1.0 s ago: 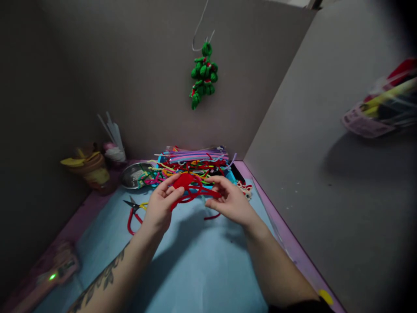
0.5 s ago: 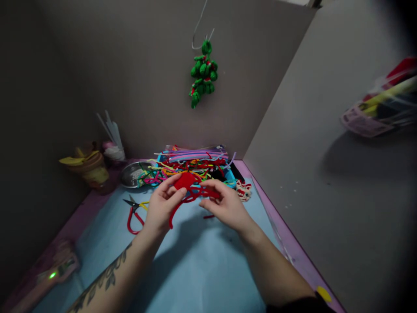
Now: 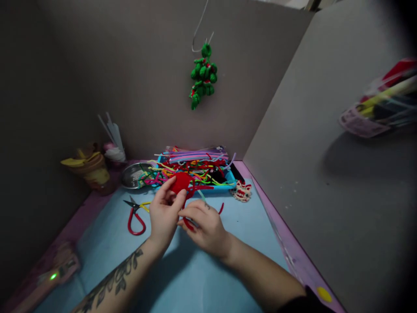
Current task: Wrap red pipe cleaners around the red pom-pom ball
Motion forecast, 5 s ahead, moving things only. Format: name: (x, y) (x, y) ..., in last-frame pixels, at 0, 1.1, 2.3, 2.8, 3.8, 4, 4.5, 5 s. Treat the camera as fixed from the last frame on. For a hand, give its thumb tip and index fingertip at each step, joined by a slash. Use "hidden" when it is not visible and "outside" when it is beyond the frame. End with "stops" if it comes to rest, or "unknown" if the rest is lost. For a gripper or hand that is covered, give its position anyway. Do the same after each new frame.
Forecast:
red woven pipe-cleaner ball with trailing stem: (182, 183) (185, 181) (187, 184) (177, 185) (191, 193) (191, 194) (186, 189) (183, 188)
left hand: (185, 190)/(175, 178) (187, 198)/(184, 183) (192, 194)/(179, 171) (178, 183)/(171, 172) (195, 200)/(186, 175) (196, 201)/(186, 175) (187, 192)/(180, 173) (183, 189)/(176, 172)
right hand: (181, 221)/(177, 217) (186, 205)/(189, 197) (199, 200)/(194, 193) (209, 207)/(194, 204) (206, 193)/(199, 192) (204, 195)/(199, 195) (197, 198)/(196, 197) (213, 201)/(215, 207)

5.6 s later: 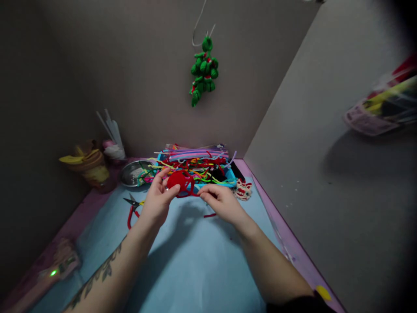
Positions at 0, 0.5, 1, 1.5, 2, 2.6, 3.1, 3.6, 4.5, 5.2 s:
red woven pipe-cleaner ball with trailing stem: (179, 183) (183, 185) (188, 189) (190, 192) (185, 193) (178, 186) (177, 188) (181, 188) (182, 188) (187, 195)
left hand: (183, 184)/(172, 168) (187, 188)/(178, 175) (193, 193)/(184, 176) (195, 195)/(190, 179) (196, 199)/(185, 179) (189, 191)/(175, 173) (189, 191)/(176, 173) (191, 194)/(181, 176) (188, 188)/(181, 175) (196, 199)/(189, 178)
right hand: (201, 193)/(197, 197) (207, 186)/(205, 184) (204, 187)/(199, 185) (202, 189)/(199, 188) (199, 193)/(196, 196) (194, 202)/(192, 206) (201, 195)/(203, 192) (189, 206)/(192, 189) (198, 197)/(190, 193) (197, 195)/(196, 200)

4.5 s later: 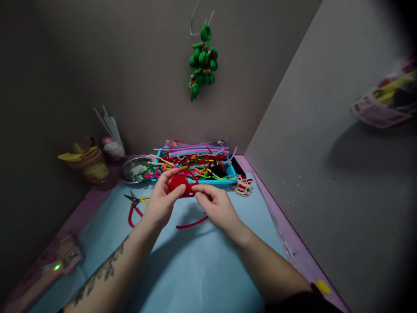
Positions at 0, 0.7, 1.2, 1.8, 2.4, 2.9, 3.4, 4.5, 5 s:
red woven pipe-cleaner ball with trailing stem: (180, 184) (186, 192) (196, 177) (192, 177) (193, 177) (193, 180) (190, 176) (196, 181) (194, 181)
left hand: (186, 185)/(179, 171) (195, 195)/(188, 175) (181, 182)/(177, 182) (190, 187)/(186, 195) (189, 186)/(187, 193) (192, 190)/(187, 197) (190, 185)/(184, 190) (192, 188)/(181, 185) (191, 189)/(193, 180)
right hand: (197, 193)/(189, 189) (196, 191)/(195, 196) (209, 176)/(206, 179) (196, 187)/(198, 191) (197, 185)/(198, 193) (198, 188)/(202, 198) (198, 186)/(197, 187) (202, 186)/(201, 190) (197, 193)/(195, 192)

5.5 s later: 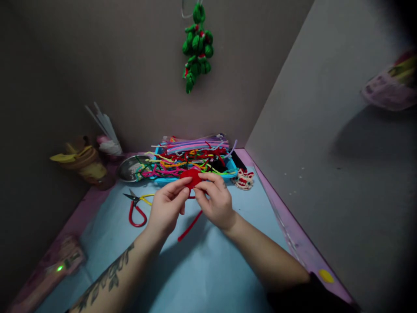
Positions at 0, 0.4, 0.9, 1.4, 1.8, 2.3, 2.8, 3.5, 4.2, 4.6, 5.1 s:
red woven pipe-cleaner ball with trailing stem: (191, 180) (189, 178) (188, 179) (191, 179) (189, 179) (188, 180) (189, 180) (189, 179) (173, 173) (177, 176) (186, 181)
left hand: (191, 189)/(191, 179) (191, 186)/(188, 181) (188, 184)/(186, 180) (190, 185)/(188, 181) (191, 187)/(185, 184) (191, 186)/(183, 185) (196, 194)/(187, 184) (191, 187)/(183, 185) (173, 176)/(165, 175) (176, 177)/(169, 177) (185, 183)/(179, 181)
right hand: (198, 190)/(194, 189) (197, 188)/(194, 188) (199, 183)/(195, 183) (198, 183)/(199, 189) (196, 185)/(197, 192) (195, 186)/(195, 192) (198, 182)/(199, 189) (196, 185)/(197, 192) (207, 183)/(205, 184) (218, 169)/(216, 169) (198, 182)/(201, 181)

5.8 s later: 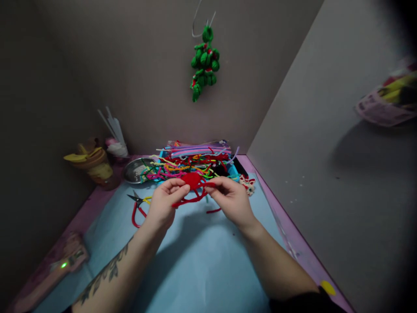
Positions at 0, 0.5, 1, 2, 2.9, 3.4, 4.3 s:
left hand: (191, 187)/(183, 185) (183, 181)/(175, 180) (186, 183)/(179, 182) (193, 187)/(186, 187) (191, 187)/(183, 186) (192, 188)/(185, 188) (193, 189)/(186, 189)
right hand: (207, 188)/(206, 187) (201, 199)/(198, 191) (186, 230)/(181, 237) (205, 191)/(198, 187) (203, 187)/(201, 190) (205, 191)/(199, 191) (202, 189)/(198, 189)

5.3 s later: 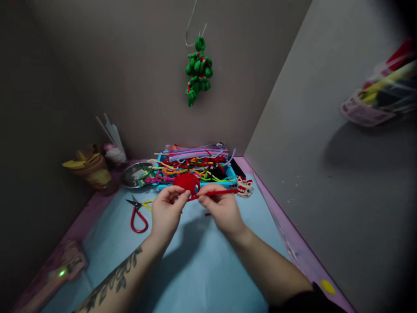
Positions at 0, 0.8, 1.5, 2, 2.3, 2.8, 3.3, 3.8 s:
red woven pipe-cleaner ball with trailing stem: (186, 183) (191, 185) (191, 189) (187, 188) (187, 190) stops
left hand: (190, 192)/(184, 192) (185, 187)/(183, 187) (181, 185)/(173, 175) (186, 188)/(180, 178) (193, 193)/(184, 177) stops
right hand: (197, 196)/(199, 195) (198, 191)/(198, 192) (202, 187)/(202, 191) (204, 184)/(203, 185) (196, 190)/(197, 193) (197, 191)/(197, 194) (200, 185)/(195, 190) (199, 193)/(198, 199)

